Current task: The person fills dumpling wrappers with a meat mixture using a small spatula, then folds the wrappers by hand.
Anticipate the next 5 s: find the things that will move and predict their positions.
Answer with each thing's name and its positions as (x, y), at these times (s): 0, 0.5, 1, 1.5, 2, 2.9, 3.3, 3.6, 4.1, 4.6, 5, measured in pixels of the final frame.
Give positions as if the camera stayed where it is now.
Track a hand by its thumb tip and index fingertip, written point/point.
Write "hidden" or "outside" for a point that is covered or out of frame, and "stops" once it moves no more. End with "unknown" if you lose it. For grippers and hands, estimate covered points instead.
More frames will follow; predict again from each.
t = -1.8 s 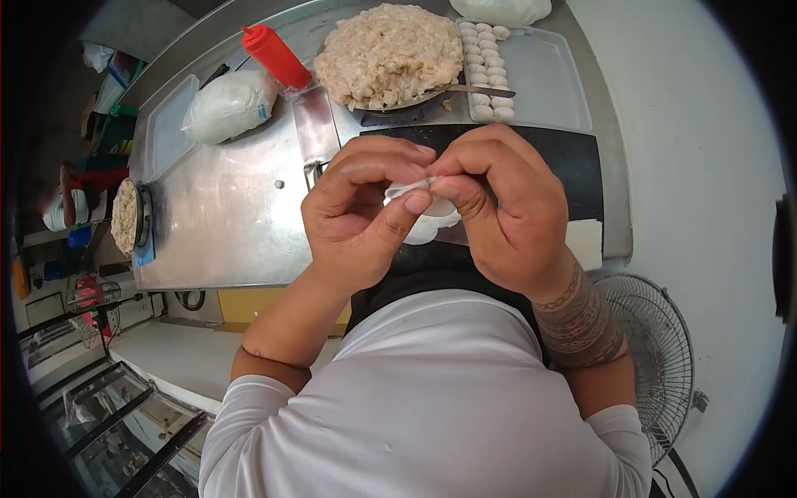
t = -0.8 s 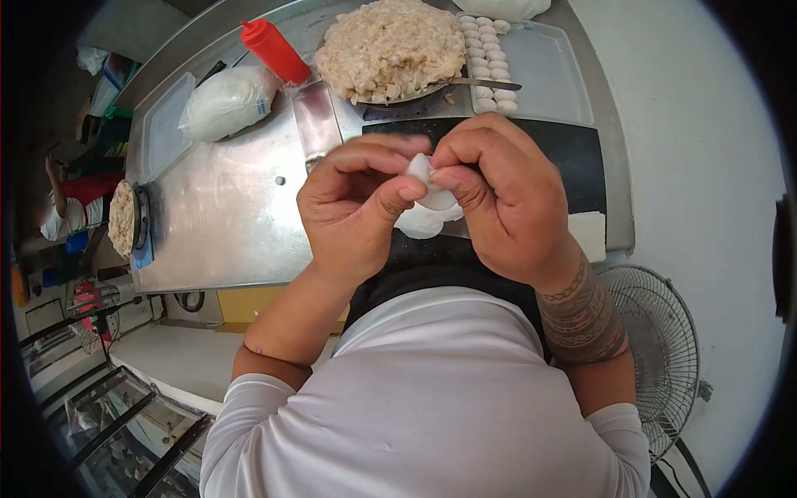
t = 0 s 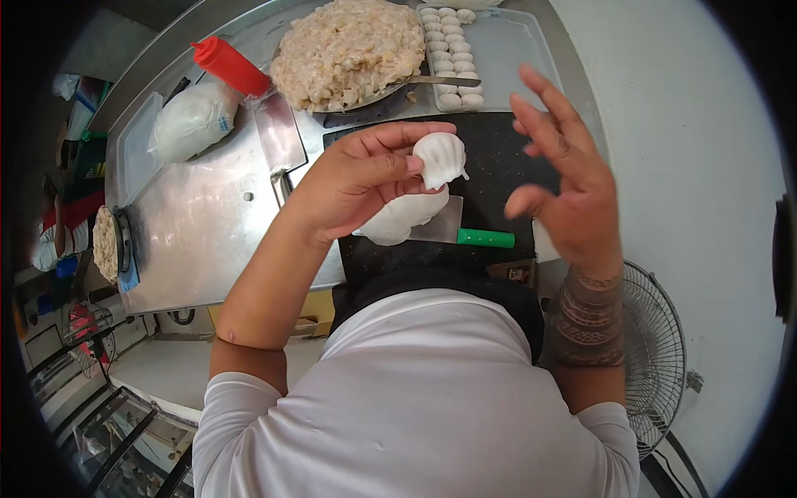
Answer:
white pleated dumpling: (440, 158) (526, 48) (468, 22) stops
white dumpling wrapper with filling: hidden hidden hidden hidden hidden (476, 209) (400, 197) (387, 193) (325, 138) (342, 127) (327, 138)
stack of round white wrappers: (398, 215) (398, 215) (398, 215) (398, 215) (406, 204) (424, 207) (408, 211) stops
small metal spatula: (440, 81) (440, 81) (440, 81) (440, 81) (440, 81) (440, 81) (440, 81) (424, 80) (359, 87) (374, 97) (369, 123)
left hand: (420, 156)/(448, 128) (434, 166)/(437, 139) (388, 202)/(389, 190) (376, 197)/(367, 172) (390, 192)/(386, 183) (401, 205)/(411, 189) (380, 162)/(420, 164) (373, 185)/(382, 165) (300, 124)/(318, 121) (309, 113)/(328, 104) (296, 126)/(323, 117)
right hand: (493, 195)/(498, 119) (525, 54)/(528, 41) (471, 25)/(470, 16) (477, 31)/(473, 15) (518, 127)/(516, 118) (514, 195)/(503, 186) (398, 174)/(400, 159) (416, 89)/(415, 81) (388, 83)/(370, 81) (413, 93)/(384, 86) (423, 134)/(384, 120)

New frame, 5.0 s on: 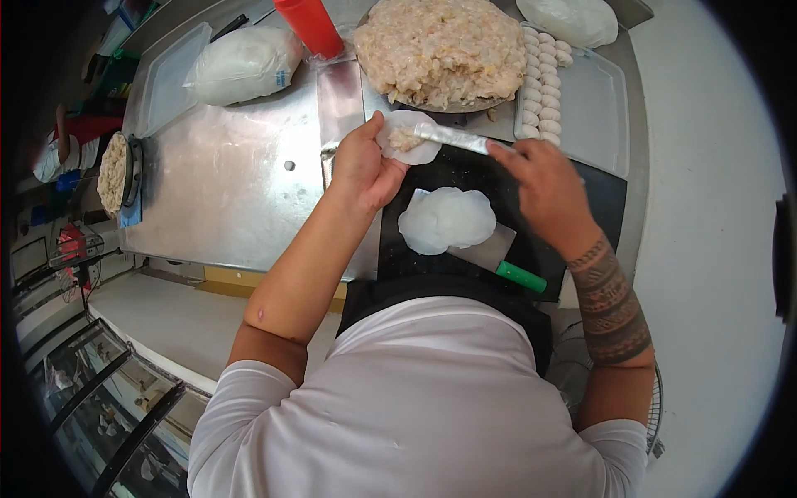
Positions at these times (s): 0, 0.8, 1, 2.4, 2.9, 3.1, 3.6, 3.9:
white dumpling wrapper with filling: (408, 137) (401, 128) (404, 129) (491, 312) (498, 308) (515, 285) (530, 271) (536, 280)
small metal spatula: (463, 141) (476, 130) (500, 104) (535, 118) stops
left hand: (379, 113)/(409, 112) (365, 104)/(400, 98) (364, 95)/(407, 95) (511, 347)/(532, 273) (512, 347)/(528, 276) (522, 328)/(528, 249) (527, 306)/(522, 230) (534, 315)/(535, 247)
right hand: (517, 176)/(485, 147) (547, 164)/(516, 136) (539, 119)/(524, 105) (557, 311)/(565, 285) (554, 310)/(557, 286) (555, 291)/(563, 279) (562, 277)/(566, 262) (561, 275)/(562, 264)

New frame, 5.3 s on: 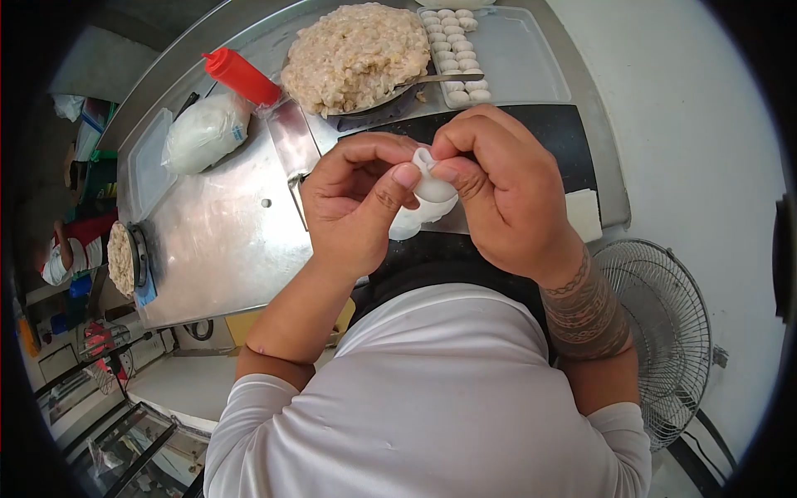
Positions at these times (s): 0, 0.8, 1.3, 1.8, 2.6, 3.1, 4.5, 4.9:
white dumpling wrapper with filling: (432, 181) (453, 134) (517, 43) (471, 30) stops
white dumpling wrapper with filling: hidden hidden hidden hidden hidden hidden (537, 173) (400, 168)
stack of round white wrappers: (418, 215) (418, 215) (418, 215) (418, 215) (418, 215) (420, 210) (415, 179) (403, 178)
small metal spatula: (443, 78) (443, 78) (443, 78) (443, 78) (443, 78) (443, 78) (443, 78) (427, 76)
left hand: (401, 171)/(402, 153) (436, 124)/(453, 89) (448, 156)/(444, 126) (408, 194)/(404, 176) (392, 198)/(381, 169) (400, 208)/(392, 189) (406, 178)/(406, 160) (377, 150)/(401, 150)
right hand: (436, 165)/(438, 151) (516, 166)/(512, 78) (516, 49)/(520, 35) (473, 30)/(470, 22) (473, 32)/(468, 21) (516, 100)/(520, 86) (531, 165)/(533, 145) (419, 82)/(418, 74)

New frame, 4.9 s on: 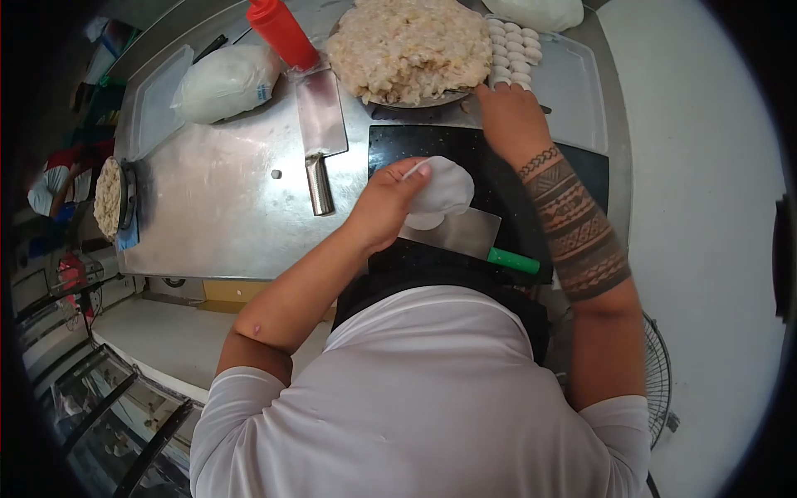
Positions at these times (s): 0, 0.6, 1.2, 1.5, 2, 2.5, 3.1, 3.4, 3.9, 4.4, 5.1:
white dumpling wrapper with filling: (438, 186) (396, 164) (388, 134) (411, 127) (392, 124) (392, 133) (401, 133) (410, 133) (400, 127) (384, 121) (438, 200)
small metal spatula: (487, 95) (469, 87) (454, 94) (441, 117) (437, 99) (442, 125) (468, 89) (452, 108) (448, 118) (509, 104) (509, 104)
left hand: (421, 161)/(443, 166) (376, 172)/(410, 134) (369, 110)/(384, 113) (378, 108)/(402, 105) (365, 104)/(385, 102) (360, 114)/(388, 112) (377, 110)/(393, 112) (383, 107)/(404, 108) (365, 95)/(399, 95) (341, 95)/(379, 83) (445, 279)/(447, 141)
right hand: (480, 101)/(481, 91) (494, 97)/(482, 89) (501, 99)/(477, 90) (496, 136)/(466, 119) (481, 105)/(454, 93) (509, 141)/(473, 120) (512, 98)/(487, 86) (512, 118)/(478, 104) (528, 135)/(489, 116) (436, 124)/(428, 105) (489, 251)/(500, 206)

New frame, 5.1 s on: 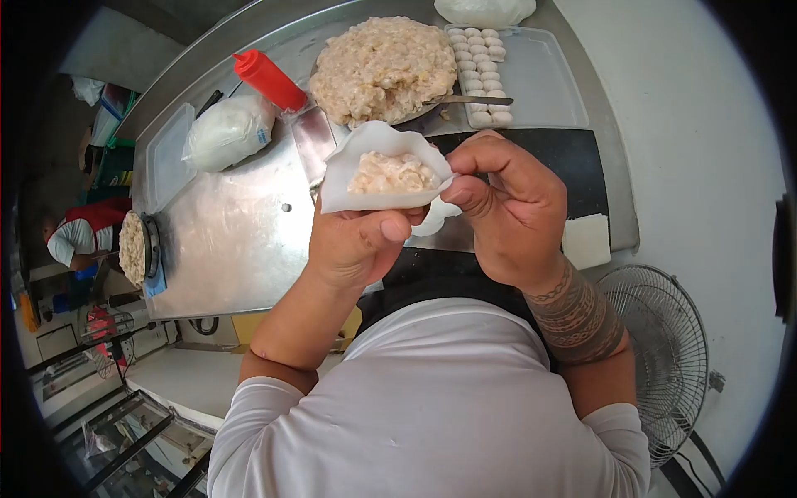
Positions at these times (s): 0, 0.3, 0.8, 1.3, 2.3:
white dumpling wrapper with filling: (385, 171) (402, 203) (419, 227) (431, 221) (424, 211)
left hand: (394, 225)/(394, 131) (445, 253)/(415, 155) (457, 266)/(445, 195) (465, 252)/(446, 200) (439, 233)/(413, 190)
right hand: (435, 201)/(441, 166) (462, 207)/(468, 185) (472, 227)/(485, 211) (481, 213)/(492, 196) (456, 205)/(465, 196)

